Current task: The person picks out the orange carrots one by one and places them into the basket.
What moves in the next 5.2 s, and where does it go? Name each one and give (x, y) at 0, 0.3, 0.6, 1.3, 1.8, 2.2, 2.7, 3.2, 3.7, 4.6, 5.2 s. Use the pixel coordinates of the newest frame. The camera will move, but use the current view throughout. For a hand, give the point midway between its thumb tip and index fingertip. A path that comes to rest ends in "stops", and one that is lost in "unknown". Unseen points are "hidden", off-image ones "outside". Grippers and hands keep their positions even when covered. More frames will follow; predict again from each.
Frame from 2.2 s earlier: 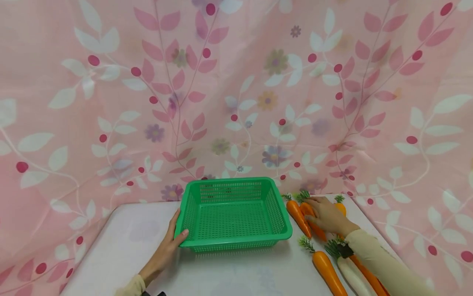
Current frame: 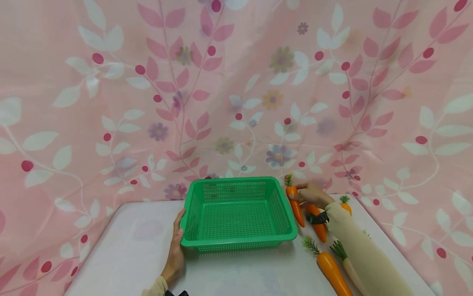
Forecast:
orange carrot: (295, 204) (292, 196) (293, 189) (264, 189) (245, 198) (231, 204) (213, 215) (208, 217) (205, 218) stops
right hand: (291, 193) (291, 186) (292, 178) (263, 178) (246, 188) (232, 195) (213, 205) (209, 208) (207, 210) stops

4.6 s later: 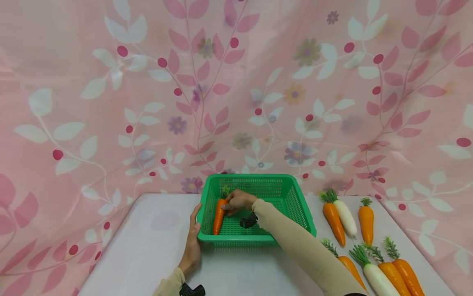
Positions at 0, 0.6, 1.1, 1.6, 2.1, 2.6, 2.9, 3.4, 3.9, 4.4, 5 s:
right hand: (220, 208) (220, 205) (222, 206) (234, 202) (266, 186) (310, 187) (322, 200) (328, 209) (327, 215) (322, 215) (325, 210)

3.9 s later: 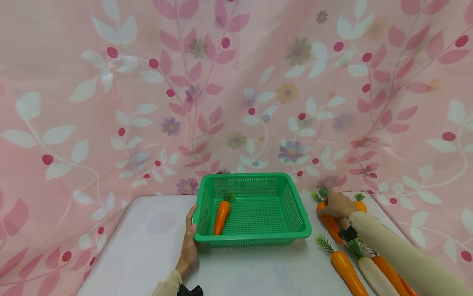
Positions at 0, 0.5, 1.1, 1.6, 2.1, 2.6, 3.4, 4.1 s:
orange carrot: (330, 222) (328, 221) (327, 217) (323, 209) (319, 197) (308, 193) (281, 191) (256, 202)
right hand: (321, 211) (317, 212) (320, 207) (318, 199) (313, 186) (305, 180) (278, 180) (254, 188)

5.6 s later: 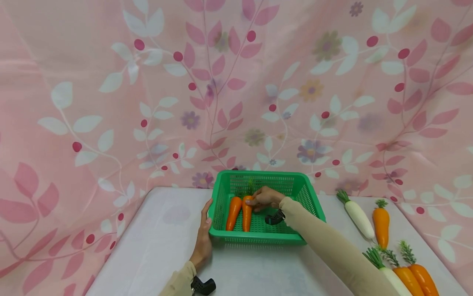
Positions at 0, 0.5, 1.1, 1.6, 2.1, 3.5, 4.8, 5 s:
right hand: (246, 202) (245, 204) (244, 204) (244, 204) (246, 207) (360, 194) (380, 218) (378, 215)

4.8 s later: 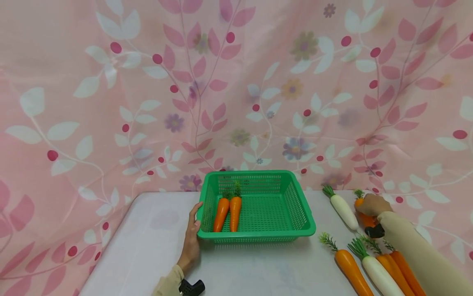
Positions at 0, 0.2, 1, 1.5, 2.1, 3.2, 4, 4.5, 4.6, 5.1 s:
orange carrot: (366, 218) (365, 216) (357, 205) (345, 199) (317, 191) (274, 196) (256, 209) (252, 211) stops
right hand: (363, 209) (361, 207) (357, 193) (345, 187) (316, 179) (273, 184) (254, 200) (250, 203) stops

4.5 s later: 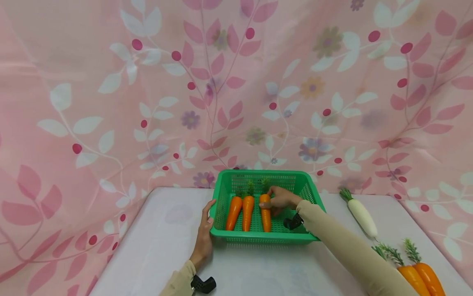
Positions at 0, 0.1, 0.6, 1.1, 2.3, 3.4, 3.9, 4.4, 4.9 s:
right hand: (263, 203) (263, 203) (263, 206) (262, 206) (263, 205) (327, 204) (347, 238) (353, 258) (356, 268)

